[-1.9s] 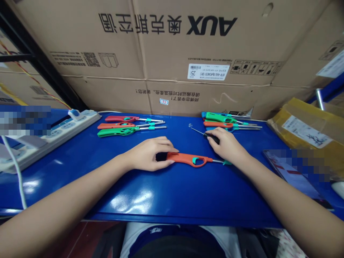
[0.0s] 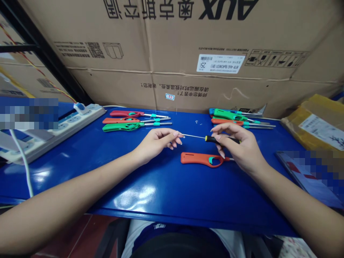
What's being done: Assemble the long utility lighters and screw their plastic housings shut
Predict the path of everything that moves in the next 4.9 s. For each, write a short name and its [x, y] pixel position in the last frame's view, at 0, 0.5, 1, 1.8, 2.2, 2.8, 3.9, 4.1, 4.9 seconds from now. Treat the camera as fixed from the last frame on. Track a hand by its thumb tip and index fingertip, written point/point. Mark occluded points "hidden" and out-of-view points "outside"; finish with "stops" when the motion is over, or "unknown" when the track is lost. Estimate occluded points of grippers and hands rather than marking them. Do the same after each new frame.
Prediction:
orange utility lighter: [216, 161] [216, 161] [216, 161] [222, 166] stops
black and yellow screwdriver: [214, 139] [216, 139] [216, 137] [222, 142] [220, 143] [220, 144] [226, 142] [223, 144] [221, 145]
tiny metal screw: [181, 135] [182, 138] [176, 144] [192, 166] stops
left hand: [182, 134]/[183, 138] [184, 139]/[185, 142] [186, 156]/[189, 138] [195, 178]/[199, 162] [195, 179]/[199, 163] [196, 179]/[199, 163] [195, 169]/[195, 170] [195, 169]/[196, 170] [195, 177]/[205, 162]
right hand: [213, 135]/[213, 132] [216, 127]/[216, 125] [220, 133]/[222, 120] [223, 141]/[226, 121] [217, 147]/[224, 122] [218, 149]/[228, 124] [226, 139]/[237, 120] [222, 143]/[234, 119] [221, 146]/[233, 117]

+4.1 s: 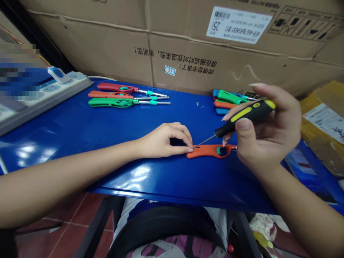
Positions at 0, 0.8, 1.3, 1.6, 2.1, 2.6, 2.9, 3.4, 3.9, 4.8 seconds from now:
black and yellow screwdriver: [233, 123] [230, 125] [232, 126] [229, 126] [229, 126] [231, 126] [240, 122] [238, 124] [231, 127] [230, 126]
left hand: [193, 152]/[194, 153] [192, 160]/[204, 145] [191, 160]/[202, 146] [192, 160]/[202, 147] [192, 160]/[202, 147] [192, 160]/[201, 148] [192, 152]/[197, 149] [192, 157]/[199, 149] [191, 160]/[200, 149] [192, 161]/[200, 150]
right hand: [232, 123]/[258, 89] [230, 126]/[255, 88] [229, 129]/[260, 88] [227, 130]/[257, 91] [225, 135]/[256, 90] [226, 127]/[258, 90] [240, 124]/[278, 89] [233, 126]/[270, 89] [225, 132]/[259, 94] [221, 131]/[244, 95]

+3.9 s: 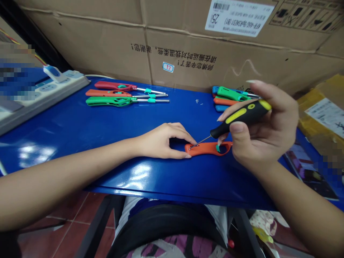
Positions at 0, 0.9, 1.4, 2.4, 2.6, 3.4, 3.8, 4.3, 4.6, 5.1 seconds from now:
black and yellow screwdriver: [230, 124] [229, 124] [222, 122] [225, 126] [229, 132] [224, 129] [224, 128] [220, 126] [220, 126] [225, 131]
right hand: [224, 130]/[259, 89] [220, 129]/[243, 90] [227, 126]/[244, 73] [246, 126]/[245, 84] [231, 131]/[239, 94] [233, 135]/[251, 91] [235, 134]/[249, 87] [230, 132]/[233, 94] [242, 125]/[235, 93] [225, 133]/[241, 100]

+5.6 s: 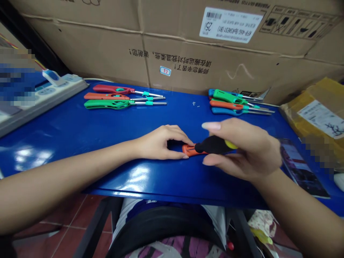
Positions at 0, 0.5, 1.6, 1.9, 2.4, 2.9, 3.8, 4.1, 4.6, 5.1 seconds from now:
orange utility lighter: [192, 151] [216, 148] [215, 149] [214, 149] [205, 149] [212, 149] [211, 148] [212, 148] [211, 153] [191, 145]
black and yellow screwdriver: hidden [208, 124] [210, 124] [207, 120] hidden [195, 123] [196, 124] [199, 127] [205, 128] [210, 114]
left hand: [188, 159]/[195, 149] [188, 158]/[195, 148] [188, 158]/[196, 147] [188, 157]/[195, 147] [187, 157]/[194, 149] [188, 157]/[195, 148] [187, 158]/[194, 147] [188, 158]/[195, 148] [190, 159]/[195, 149] [163, 144]/[166, 137]
right hand: [203, 157]/[202, 122] [215, 133]/[224, 89] [216, 130]/[220, 92] [210, 131]/[211, 91] [203, 136]/[201, 103] [201, 130]/[206, 105] [204, 131]/[200, 107] [202, 133]/[204, 107] [196, 134]/[205, 110] [208, 114]/[220, 107]

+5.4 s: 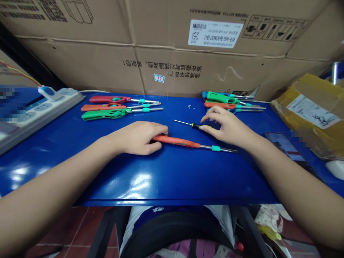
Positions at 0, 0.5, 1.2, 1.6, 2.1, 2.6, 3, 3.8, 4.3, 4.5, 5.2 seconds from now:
orange utility lighter: [187, 143] [182, 132] [187, 132] [191, 130] [190, 128] [189, 123] [190, 128] [227, 117] [227, 117] [238, 116] [238, 116]
green utility lighter: [118, 114] [118, 114] [118, 114] [118, 114] [118, 114] [118, 114] [118, 114] [118, 114] [122, 113] [121, 114] [113, 145]
left hand: [157, 144]/[160, 142] [162, 139]/[153, 138] [175, 140]/[160, 145] [175, 138]/[167, 139] [173, 135]/[170, 131] [175, 134]/[180, 123] [181, 137]/[187, 126] [124, 114]/[128, 107] [120, 116]/[129, 112] [122, 116]/[127, 115] [125, 143]/[128, 145]
right hand: [202, 127]/[204, 125] [210, 140]/[210, 143] [200, 137]/[197, 139] [202, 134]/[201, 135] [204, 130]/[199, 128] [197, 130]/[192, 120] [192, 136]/[187, 123] [228, 120]/[224, 116] [224, 120]/[225, 113] [215, 116]/[216, 113] [202, 126]/[200, 119]

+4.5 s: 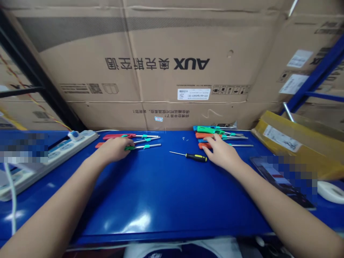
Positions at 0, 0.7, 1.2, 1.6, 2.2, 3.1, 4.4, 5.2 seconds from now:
green utility lighter: [128, 148] [119, 177] [174, 185] [189, 172] [183, 165] [186, 168] [182, 172] [183, 174]
green lighter housing half: hidden hidden hidden [184, 175] [182, 192] stops
left hand: [129, 150]/[133, 149] [130, 175]/[132, 176] [167, 194]/[175, 172] [176, 176]/[179, 169] [175, 167]/[180, 162] [175, 169]/[183, 162] [175, 172]/[175, 170] [172, 177]/[174, 171]
right hand: [205, 146]/[206, 143] [194, 155]/[193, 149] [198, 154]/[194, 151] [190, 181]/[187, 171] [192, 166]/[188, 168] [191, 172]/[195, 174] [186, 173]/[187, 171] [189, 173]/[189, 170]

